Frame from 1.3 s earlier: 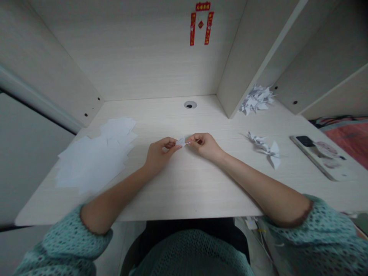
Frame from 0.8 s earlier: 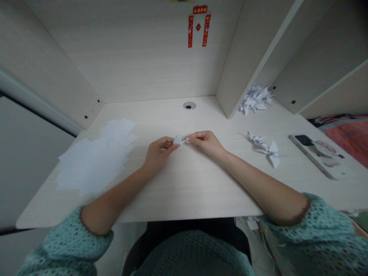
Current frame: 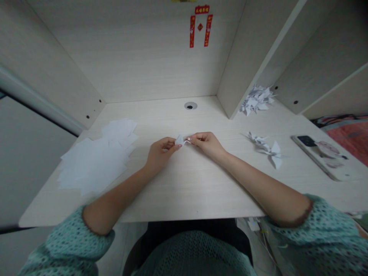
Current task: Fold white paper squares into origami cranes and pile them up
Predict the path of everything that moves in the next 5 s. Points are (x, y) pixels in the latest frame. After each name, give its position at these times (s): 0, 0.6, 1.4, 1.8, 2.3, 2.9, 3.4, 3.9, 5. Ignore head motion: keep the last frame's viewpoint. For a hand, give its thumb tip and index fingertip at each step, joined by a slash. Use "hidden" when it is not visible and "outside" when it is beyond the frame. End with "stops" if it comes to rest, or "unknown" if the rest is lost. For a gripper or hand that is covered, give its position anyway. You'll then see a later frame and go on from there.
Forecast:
left hand: (182, 146)/(180, 145) (183, 147)/(181, 145) (178, 142)/(177, 139) (179, 144)/(179, 144) (180, 144)/(179, 145) (177, 143)/(177, 143) (177, 141)/(177, 138) (177, 141)/(177, 143) (176, 141)/(177, 142)
right hand: (187, 139)/(186, 143) (188, 138)/(188, 142) (182, 146)/(181, 148) (181, 150)/(182, 149) (181, 150)/(182, 149) (180, 150)/(185, 153) (182, 146)/(192, 151) stops

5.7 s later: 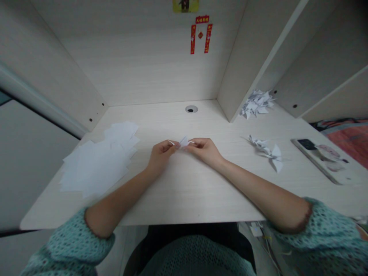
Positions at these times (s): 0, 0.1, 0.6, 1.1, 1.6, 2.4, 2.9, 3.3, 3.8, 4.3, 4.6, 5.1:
left hand: (180, 145)/(180, 148) (178, 143)/(178, 147) (183, 148)/(181, 151) (180, 144)/(178, 149) (179, 143)/(179, 148) (181, 145)/(180, 149) (184, 149)/(183, 154) (187, 153)/(184, 158) (173, 139)/(179, 145) (185, 149)/(185, 150) (184, 151)/(185, 150) (182, 152)/(183, 153)
right hand: (184, 148)/(186, 150) (186, 143)/(185, 145) (188, 142)/(188, 144) (188, 143)/(187, 145) (187, 143)/(187, 146) (188, 143)/(187, 145) (192, 136)/(189, 141) (189, 141)/(188, 146) (190, 141)/(189, 142) (187, 149)/(185, 150) (187, 146)/(186, 147) (185, 148)/(188, 146)

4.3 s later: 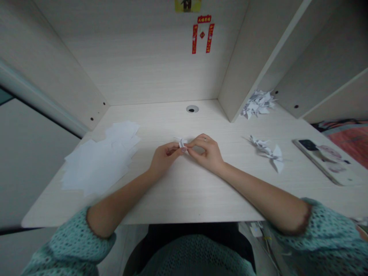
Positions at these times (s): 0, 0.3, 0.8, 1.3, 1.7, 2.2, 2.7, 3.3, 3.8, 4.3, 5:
left hand: (185, 149)/(186, 150) (185, 151)/(186, 149) (183, 152)/(183, 153) (184, 150)/(180, 157) (182, 146)/(180, 156) (178, 144)/(178, 153) (175, 142)/(176, 152) (180, 146)/(179, 155) (181, 147)/(179, 155) (179, 147)/(178, 153) (178, 146)/(180, 155)
right hand: (188, 149)/(186, 150) (188, 146)/(186, 147) (186, 147)/(188, 146) (186, 149)/(188, 154) (187, 144)/(191, 154) (190, 143)/(193, 153) (191, 141)/(193, 151) (188, 146)/(192, 154) (187, 147)/(192, 155) (189, 149)/(192, 157) (192, 144)/(195, 153)

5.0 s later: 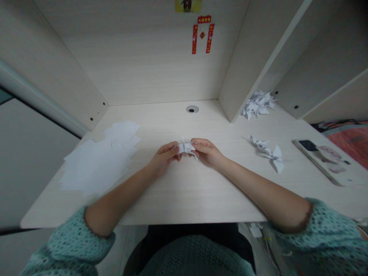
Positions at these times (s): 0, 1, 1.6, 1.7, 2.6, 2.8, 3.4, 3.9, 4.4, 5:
white origami crane: (186, 148) (185, 144) (191, 146) (190, 146) (186, 141) (182, 138) (185, 143) (185, 141) (182, 140) (183, 143)
left hand: (179, 145)/(180, 155) (178, 143)/(179, 146) (183, 148)/(183, 149) (183, 149)/(183, 149) (179, 144)/(180, 143) (176, 141)/(176, 140) (182, 146)/(180, 147) (179, 144)/(178, 145) stops
right hand: (192, 143)/(195, 153) (194, 139)/(190, 128) (194, 141)/(189, 142) (194, 141)/(188, 141) (191, 141)/(189, 132) (197, 131)/(192, 138) (186, 145)/(186, 152) (185, 148)/(187, 152) (194, 135)/(193, 137) (189, 141)/(189, 143)

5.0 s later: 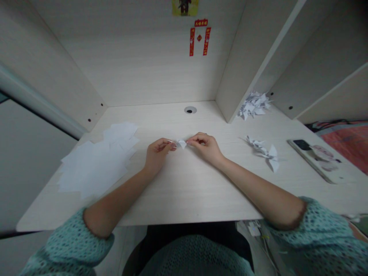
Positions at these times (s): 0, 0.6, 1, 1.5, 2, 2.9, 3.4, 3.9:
white origami crane: (181, 144) (277, 113) (266, 134) (259, 138) stops
white paper square: hidden hidden hidden hidden hidden (122, 130) (118, 130) (171, 134)
left hand: (175, 144)/(174, 146) (178, 144)/(178, 146) (177, 145)/(178, 147) (178, 145)/(179, 147) (178, 145)/(179, 147) (131, 130)/(126, 124) (125, 135)/(116, 129) (164, 131)/(168, 129)
right hand: (187, 142)/(187, 144) (283, 115)/(287, 113) (274, 136)/(276, 133) (273, 135)/(270, 135) (214, 120)/(208, 121) (185, 145)/(181, 146) (185, 145)/(181, 145) (186, 144)/(188, 136)

